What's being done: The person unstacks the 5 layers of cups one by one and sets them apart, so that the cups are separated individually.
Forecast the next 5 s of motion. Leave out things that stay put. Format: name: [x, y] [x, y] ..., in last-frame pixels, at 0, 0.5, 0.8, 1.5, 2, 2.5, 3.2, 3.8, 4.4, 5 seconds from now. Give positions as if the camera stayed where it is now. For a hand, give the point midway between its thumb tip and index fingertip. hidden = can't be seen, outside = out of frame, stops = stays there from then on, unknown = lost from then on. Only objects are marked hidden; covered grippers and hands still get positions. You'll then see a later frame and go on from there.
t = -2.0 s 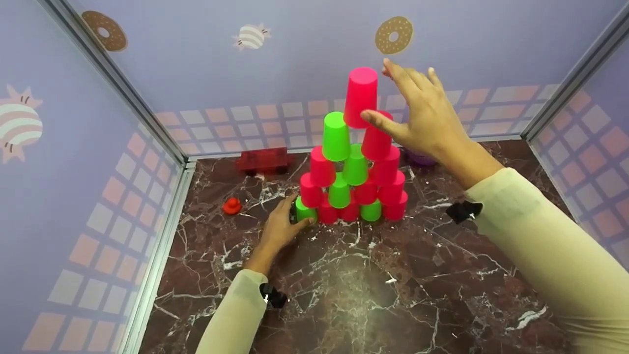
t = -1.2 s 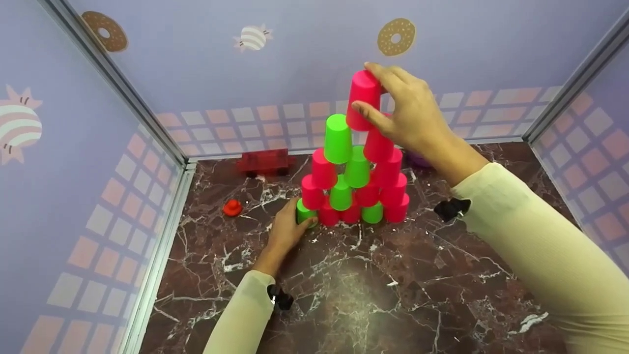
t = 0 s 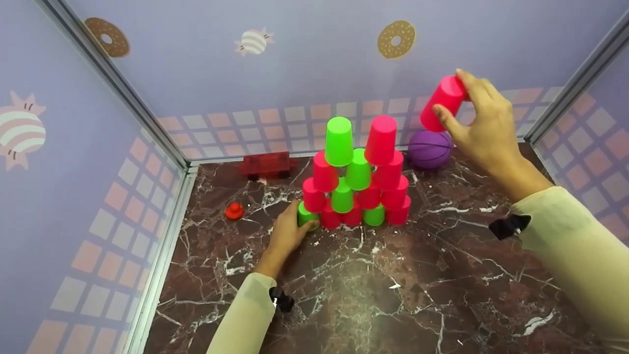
pink plastic cup: [442, 103] [445, 169] [436, 188] [434, 193] stops
pink plastic cup: [380, 140] [380, 140] [380, 140] [380, 140] [380, 140] [380, 140] [384, 133] [422, 123] [445, 139] [461, 163]
right hand: [441, 88] [441, 157] [435, 176] [434, 182] [429, 165] [396, 125] [383, 122] [420, 111] [445, 127] [460, 152]

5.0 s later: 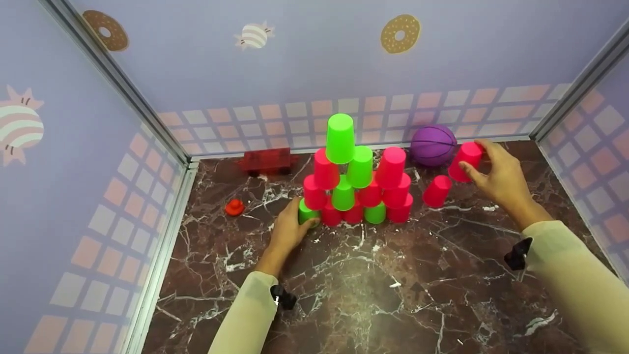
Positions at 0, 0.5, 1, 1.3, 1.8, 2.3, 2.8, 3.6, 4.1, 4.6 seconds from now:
pink plastic cup: [465, 161] [465, 179] [460, 187] [460, 188] stops
right hand: [464, 149] [464, 167] [459, 178] [461, 178] [461, 180] [461, 169] [431, 143] [370, 116] [335, 125] [345, 118]

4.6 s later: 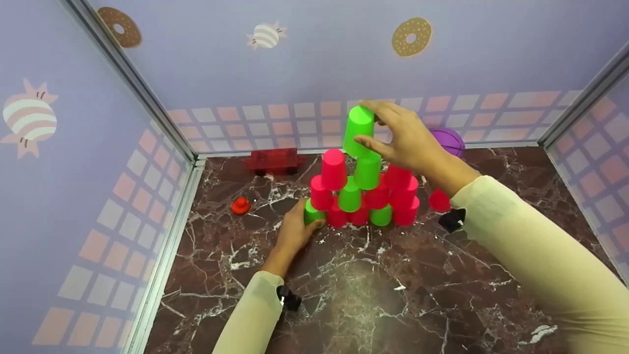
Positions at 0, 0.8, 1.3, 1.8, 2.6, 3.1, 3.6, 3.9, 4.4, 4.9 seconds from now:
green plastic cup: [358, 131] [399, 124] [438, 122] [476, 145] [504, 179] [497, 194] [496, 192] [501, 191] stops
right hand: [355, 119] [397, 111] [435, 110] [472, 134] [501, 168] [496, 185] [493, 183] [496, 179] [477, 151] [413, 147]

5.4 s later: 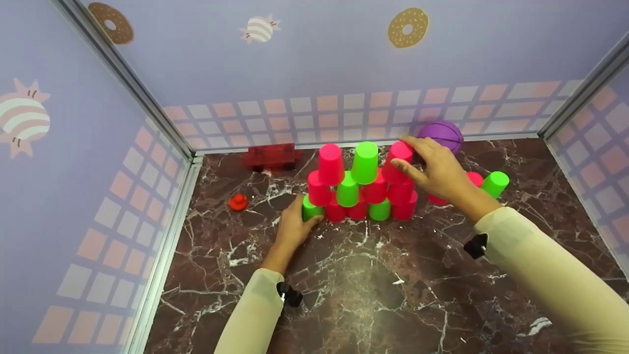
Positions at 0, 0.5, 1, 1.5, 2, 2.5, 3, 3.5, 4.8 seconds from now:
pink plastic cup: [396, 161] [416, 158] [444, 165] [454, 193] [449, 207] stops
right hand: [394, 147] [416, 143] [442, 153] [451, 181] [446, 195] [447, 195] [450, 177] [421, 151] [361, 150]

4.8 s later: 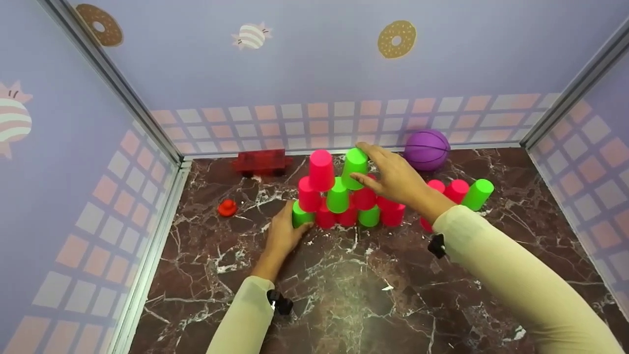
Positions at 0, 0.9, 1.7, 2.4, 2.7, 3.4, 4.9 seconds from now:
green plastic cup: [355, 167] [398, 156] [450, 173] [468, 191] [470, 193] [462, 212] [464, 214]
right hand: [351, 156] [395, 145] [448, 161] [466, 181] [468, 184] [460, 203] [409, 154]

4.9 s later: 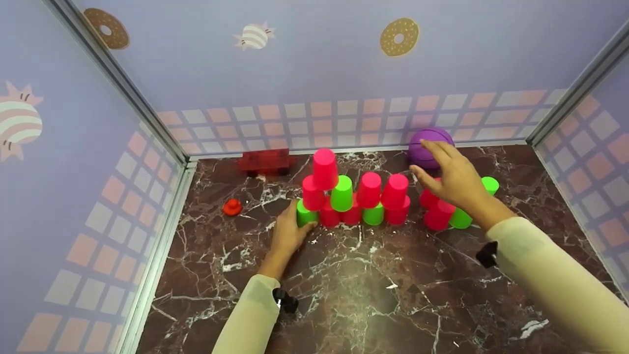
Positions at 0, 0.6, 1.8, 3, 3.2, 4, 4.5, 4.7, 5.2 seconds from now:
pink plastic cup: [325, 169] [325, 169] [337, 162] [415, 141] [433, 143] [480, 174] [496, 187] [500, 192] [491, 210]
right hand: [412, 152] [340, 151] [328, 150] [412, 128] [428, 129] [475, 160] [495, 174] [499, 179] [490, 198]

